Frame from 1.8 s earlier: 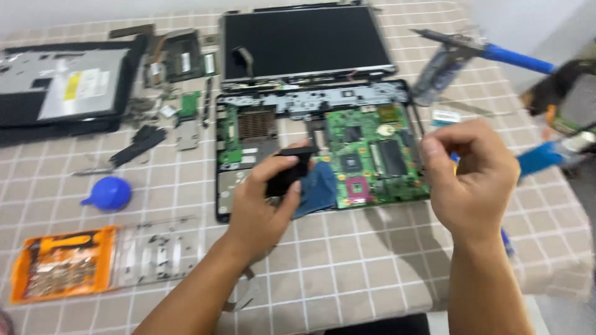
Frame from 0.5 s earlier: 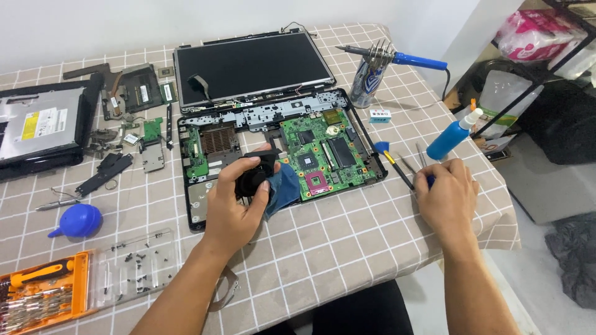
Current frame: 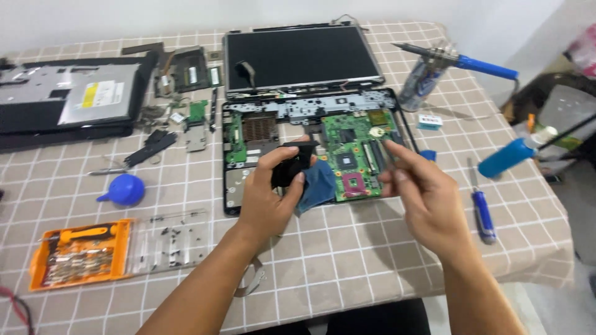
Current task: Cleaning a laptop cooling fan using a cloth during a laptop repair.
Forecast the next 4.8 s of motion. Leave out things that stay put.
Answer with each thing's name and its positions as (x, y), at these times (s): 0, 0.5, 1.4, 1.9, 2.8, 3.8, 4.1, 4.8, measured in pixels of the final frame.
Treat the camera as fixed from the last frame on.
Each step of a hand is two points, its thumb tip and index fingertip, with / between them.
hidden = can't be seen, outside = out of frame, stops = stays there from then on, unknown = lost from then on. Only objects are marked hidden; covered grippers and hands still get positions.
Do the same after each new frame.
black laptop cooling fan: (292, 165) (258, 147) (255, 146) (256, 145) (259, 142) (260, 141) (265, 138) (272, 144)
blue cleaning cloth: (318, 186) (287, 166) (281, 159) (282, 159) (286, 161) (282, 162) (284, 162) (288, 158)
metal tweezers: (389, 162) (298, 143) (295, 152) (295, 152) (297, 148) (289, 159) (291, 162) (290, 155)
left hand: (297, 174)/(291, 148) (270, 151)/(257, 134) (267, 155)/(253, 138) (269, 155)/(252, 136) (270, 154)/(259, 139) (271, 153)/(262, 140) (273, 155)/(269, 143) (277, 154)/(270, 123)
right hand: (404, 173)/(388, 145) (309, 136)/(300, 130) (306, 150)/(303, 145) (305, 150)/(307, 149) (306, 144)/(309, 147) (297, 164)/(298, 163) (295, 168)/(302, 177) (295, 158)/(299, 162)

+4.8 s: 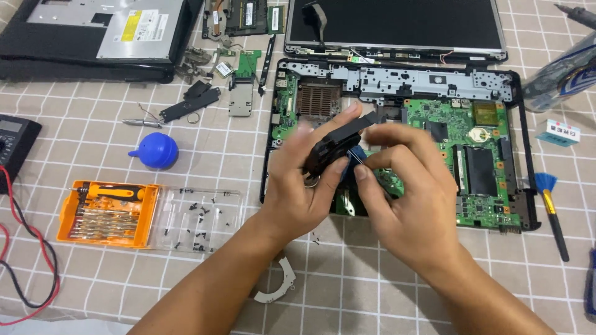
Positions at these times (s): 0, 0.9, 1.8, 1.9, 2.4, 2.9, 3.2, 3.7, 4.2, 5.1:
black laptop cooling fan: (339, 143) (354, 164) (357, 180) (357, 182) (354, 153) (349, 152) (320, 130) (315, 136) (322, 141) (321, 142)
blue cleaning cloth: (354, 162) (360, 212) (357, 158) (356, 158) (368, 195) (365, 197) (368, 199) (373, 184) (366, 187) (349, 180)
metal tweezers: (358, 159) hidden hidden hidden hidden (362, 161) (361, 160) (380, 150) (373, 153) (357, 153)
left hand: (342, 158)/(343, 113) (342, 166)/(351, 146) (341, 172)/(349, 183) (339, 176)/(349, 183) (352, 165)/(338, 155) (349, 163)/(343, 155) (322, 139)/(320, 122) (310, 134)/(293, 149) (323, 150)/(305, 157) (342, 153)/(316, 127)
right hand: (364, 164)/(368, 171) (369, 165)/(375, 166) (354, 187)/(374, 162) (372, 175)/(376, 177) (374, 162)/(383, 175) (361, 169)/(369, 181) (367, 169)/(370, 179) (384, 159)/(392, 166) (378, 163)/(389, 171) (369, 160)/(367, 164)

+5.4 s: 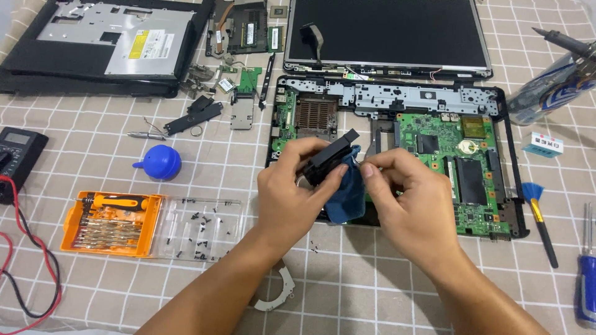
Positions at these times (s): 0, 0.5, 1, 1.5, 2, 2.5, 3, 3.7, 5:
black laptop cooling fan: (329, 158) (343, 164) (341, 160) (340, 156) (338, 156) (345, 161) (322, 138) (325, 314) outside
blue cleaning cloth: (346, 193) (346, 202) (347, 200) (347, 203) (356, 197) (356, 207) (380, 188) outside outside
metal tweezers: (358, 163) (366, 171) (374, 178) hidden hidden hidden hidden hidden hidden
left hand: (343, 169)/(327, 147) (350, 174)/(346, 159) (349, 170)/(344, 151) (343, 169)/(339, 153) (345, 170)/(340, 151) (346, 174)/(345, 154) (324, 151)/(316, 140) outside/(313, 261) outside
right hand: (367, 169)/(365, 173) (363, 174)/(367, 183) (360, 174)/(365, 163) (358, 177)/(363, 182) (370, 169)/(372, 171) (366, 171)/(372, 175) (393, 158)/(394, 156) (542, 305)/(543, 306) outside

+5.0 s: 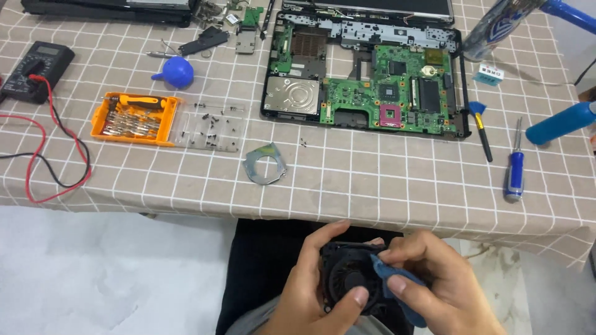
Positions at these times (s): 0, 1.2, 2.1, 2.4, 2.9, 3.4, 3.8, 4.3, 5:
black laptop cooling fan: (354, 277) (352, 277) (343, 261) (347, 264) (360, 256) (359, 256) (359, 243) (352, 237) (356, 236)
blue cleaning cloth: (400, 287) (418, 268) (423, 254) (413, 271) (411, 269) (412, 268) (408, 266) (391, 260) (399, 268)
left hand: (362, 288)/(349, 223) (364, 289)/(346, 218) (356, 272)/(331, 208) (360, 274)/(337, 210) (376, 270)/(343, 204) (376, 273)/(343, 207) (372, 254)/(364, 206) (357, 245)/(360, 205) (359, 247)/(363, 209)
right hand: (392, 275)/(388, 260) (415, 250)/(414, 231) (425, 243)/(422, 222) (392, 268)/(389, 257) (397, 267)/(398, 253) (399, 266)/(399, 256) (388, 259)/(389, 254) (374, 249)/(377, 253) (376, 250)/(374, 246)

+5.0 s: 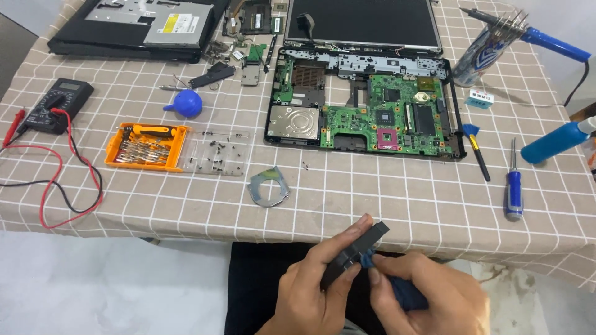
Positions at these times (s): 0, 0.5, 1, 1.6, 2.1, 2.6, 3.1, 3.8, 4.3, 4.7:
black laptop cooling fan: (354, 254) (353, 256) (359, 247) (331, 145) (335, 74) (324, 88) (316, 82) (320, 75) (315, 76) (312, 79)
blue cleaning cloth: (399, 287) (397, 285) (407, 268) (402, 196) (370, 57) (361, 108) (354, 105) (351, 107) (332, 106) (324, 101)
metal tweezers: hidden hidden hidden hidden hidden (374, 87) (367, 86) (361, 94) (348, 103) (358, 105)
left hand: (357, 265)/(359, 227) (357, 266)/(357, 228) (363, 259)/(363, 222) (333, 142)/(332, 129) (339, 87)/(340, 50) (322, 90)/(314, 66) (314, 90)/(303, 64) (317, 91)/(316, 60) (314, 89)/(318, 86) (311, 87)/(312, 91)
right hand: (375, 269)/(373, 265) (372, 272)/(372, 266) (386, 260)/(385, 252) (395, 172)/(394, 162) (378, 59)/(377, 42) (375, 91)/(382, 81) (366, 98)/(374, 86) (359, 103)/(372, 96) (351, 111)/(358, 106) (349, 107)/(355, 97)

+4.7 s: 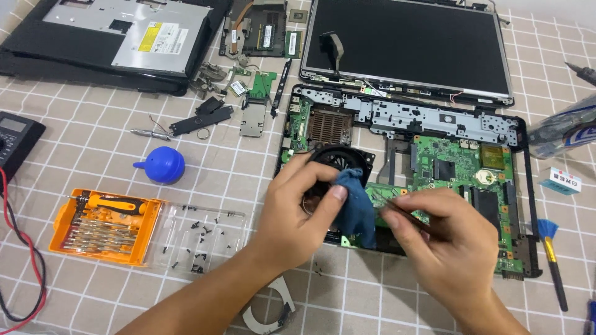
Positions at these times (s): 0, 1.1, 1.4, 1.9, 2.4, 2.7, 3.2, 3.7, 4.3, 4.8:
black laptop cooling fan: (341, 169) (347, 174) (350, 173) (348, 179) (353, 184) (356, 185) (355, 184) (351, 182) (361, 192) (362, 190)
blue cleaning cloth: (356, 208) (360, 219) (370, 217) (368, 215) (364, 216) (363, 219) (359, 220) (364, 216) (361, 224) (362, 225)
metal tweezers: (405, 215) (377, 206) (396, 205) (401, 203) (396, 203) (388, 204) (381, 205) (393, 200) (387, 208) (387, 209)
left hand: (339, 188)/(339, 183) (353, 200)/(350, 191) (358, 207)/(359, 191) (349, 199)/(326, 140) (352, 201)/(323, 144) (355, 203)/(331, 150) (354, 203)/(338, 157) (353, 199)/(337, 160) (357, 207)/(353, 188) (360, 207)/(348, 193)
right hand: (391, 215)/(402, 202) (382, 215)/(382, 205) (395, 207)/(396, 205) (400, 202)/(398, 202) (393, 201)/(393, 198) (390, 211)/(390, 207) (385, 215)/(386, 209) (400, 210)/(399, 208) (389, 215)/(391, 216) (386, 213)/(389, 220)

